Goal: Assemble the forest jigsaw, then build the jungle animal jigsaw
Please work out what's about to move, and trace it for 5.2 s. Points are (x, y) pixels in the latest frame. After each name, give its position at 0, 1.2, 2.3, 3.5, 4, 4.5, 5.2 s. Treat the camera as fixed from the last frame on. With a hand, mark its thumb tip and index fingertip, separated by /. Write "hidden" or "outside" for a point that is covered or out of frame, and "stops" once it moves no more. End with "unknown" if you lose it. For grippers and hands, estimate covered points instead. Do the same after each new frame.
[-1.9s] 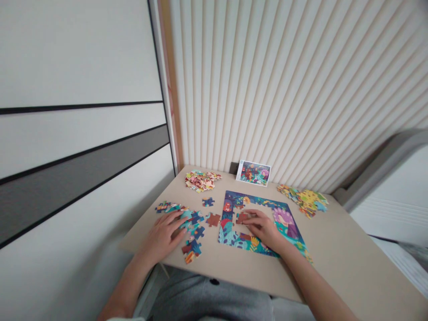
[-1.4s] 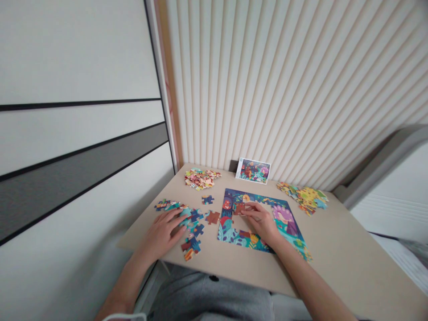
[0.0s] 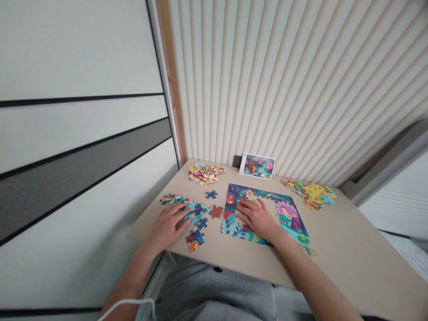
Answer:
reddish-brown puzzle piece: (216, 211) (226, 210) (240, 214) stops
left hand: (188, 221)/(192, 211) (236, 213)/(236, 211) (232, 229)/(239, 221) (235, 228)/(239, 219) (235, 229)/(241, 220) stops
right hand: (241, 216)/(236, 209) (251, 217)/(244, 210) (244, 217)/(242, 209) (242, 221)/(237, 214) (248, 221)/(241, 217) (256, 220)/(243, 213) (261, 218)/(249, 216)

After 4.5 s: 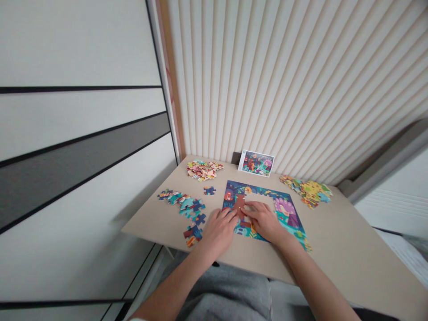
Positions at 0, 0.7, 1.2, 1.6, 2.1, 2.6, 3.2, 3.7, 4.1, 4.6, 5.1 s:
blue and orange puzzle piece: (192, 235) (192, 235) (192, 235) (192, 235) (192, 235) (192, 235) (192, 235) (192, 235) (200, 218) (206, 217) (240, 214)
left hand: (234, 225)/(240, 219) (232, 225)/(240, 217) (203, 236)/(204, 237) (207, 219)/(216, 215) (213, 195)/(213, 191) (184, 196)/(184, 190) (187, 205)/(187, 196) (201, 225)/(202, 214) (201, 223)/(203, 216) (204, 221)/(210, 214) (237, 221)/(239, 209)
right hand: (253, 217)/(240, 210) (259, 215)/(246, 212) (264, 210)/(254, 208) (263, 211)/(252, 209) (264, 211)/(253, 209) (263, 211)/(253, 210) (262, 212)/(252, 210) (262, 212)/(252, 210) (261, 212)/(251, 211) (260, 212)/(250, 211) (245, 215)/(240, 213)

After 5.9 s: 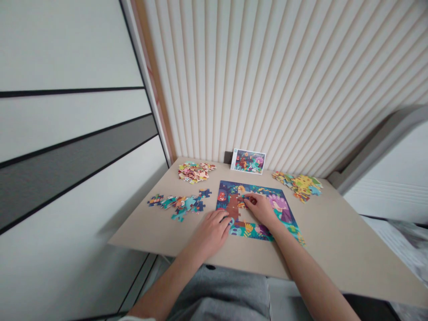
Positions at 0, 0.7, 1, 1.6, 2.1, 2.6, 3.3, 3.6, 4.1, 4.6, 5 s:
orange and purple puzzle piece: hidden hidden hidden hidden hidden hidden (176, 196) (200, 207) (232, 205) (251, 196) (245, 194)
left hand: (229, 226)/(234, 222) (229, 226)/(234, 221) (229, 226)/(234, 221) (229, 226)/(234, 222) (191, 207)/(200, 198) (189, 207)/(189, 195) (187, 197)/(185, 188) (203, 196)/(202, 197) (231, 214)/(230, 200) (230, 226)/(233, 219) (229, 226)/(232, 218)
right hand: (246, 200)/(244, 198) (244, 203)/(241, 201) (243, 202)/(243, 201) (242, 205)/(237, 203) (243, 210)/(238, 203) (247, 207)/(241, 202) (250, 205)/(245, 201) (243, 209)/(237, 205) (240, 208)/(236, 210) (259, 194)/(256, 191) (251, 193)/(248, 191)

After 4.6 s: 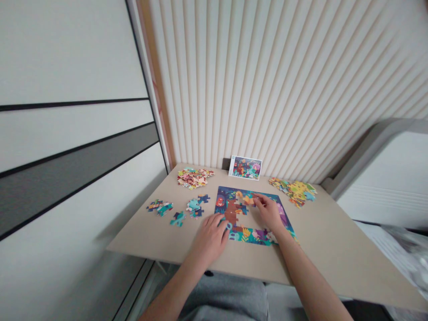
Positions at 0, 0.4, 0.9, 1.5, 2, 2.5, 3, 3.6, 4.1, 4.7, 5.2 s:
orange and purple puzzle piece: (248, 201) (242, 199) (240, 198) (240, 200) (240, 199) (242, 214) (241, 217) (245, 220) (242, 220) stops
left hand: (228, 231)/(230, 224) (227, 230)/(230, 223) (228, 230)/(231, 223) (228, 230)/(231, 223) (228, 230)/(231, 223) (228, 231)/(231, 224) (227, 230)/(230, 223) (228, 230)/(230, 223) (232, 234)/(234, 220) (237, 236)/(241, 224) (235, 236)/(240, 225)
right hand: (255, 199)/(253, 196) (248, 198)/(245, 196) (245, 198)/(242, 196) (244, 199)/(242, 199) (242, 201)/(243, 199) (246, 212)/(247, 213) (246, 215)/(247, 217) (249, 216)/(251, 221) (246, 218)/(251, 222) (246, 219)/(251, 222) (253, 207)/(251, 211)

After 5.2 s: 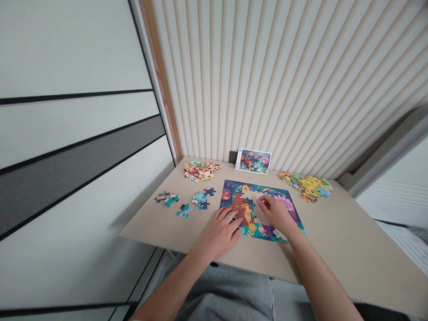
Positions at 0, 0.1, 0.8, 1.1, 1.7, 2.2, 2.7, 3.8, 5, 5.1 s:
teal and white puzzle piece: (172, 200) (172, 200) (171, 201) (177, 202) (239, 221) (253, 201) (261, 212) (259, 216) stops
left hand: (241, 230)/(246, 219) (239, 230)/(245, 221) (171, 205)/(171, 198) (178, 205)/(177, 196) (232, 226)/(242, 215) (232, 223)/(237, 212) (230, 224)/(235, 219) (230, 224)/(235, 219) (228, 221)/(234, 215) (219, 215)/(225, 209)
right hand: (260, 202)/(258, 206) (264, 199)/(263, 202) (263, 202)/(262, 205) (262, 203)/(262, 205) (249, 208)/(244, 207) (257, 202)/(256, 196) (265, 211)/(266, 210) (264, 216)/(267, 214) (266, 203)/(264, 206) (268, 201)/(266, 204)

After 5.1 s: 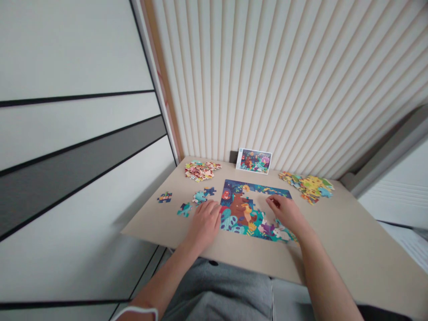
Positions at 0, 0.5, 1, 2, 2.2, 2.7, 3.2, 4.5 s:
dark blue puzzle piece: (210, 191) (210, 191) (214, 190) (252, 195) (249, 195) stops
left hand: (219, 214)/(225, 208) (202, 196)/(199, 195) (214, 193)/(215, 189) (236, 195)/(240, 194) (238, 199)/(241, 198) (241, 202)/(248, 197) (241, 203)/(248, 199) (199, 205)/(200, 197)
right hand: (268, 200)/(267, 203) (266, 202)/(265, 206) (265, 201)/(264, 205) (256, 193)/(257, 194) (254, 194)/(256, 196) (253, 195)/(254, 197) (253, 195)/(253, 197) (267, 198)/(261, 196)

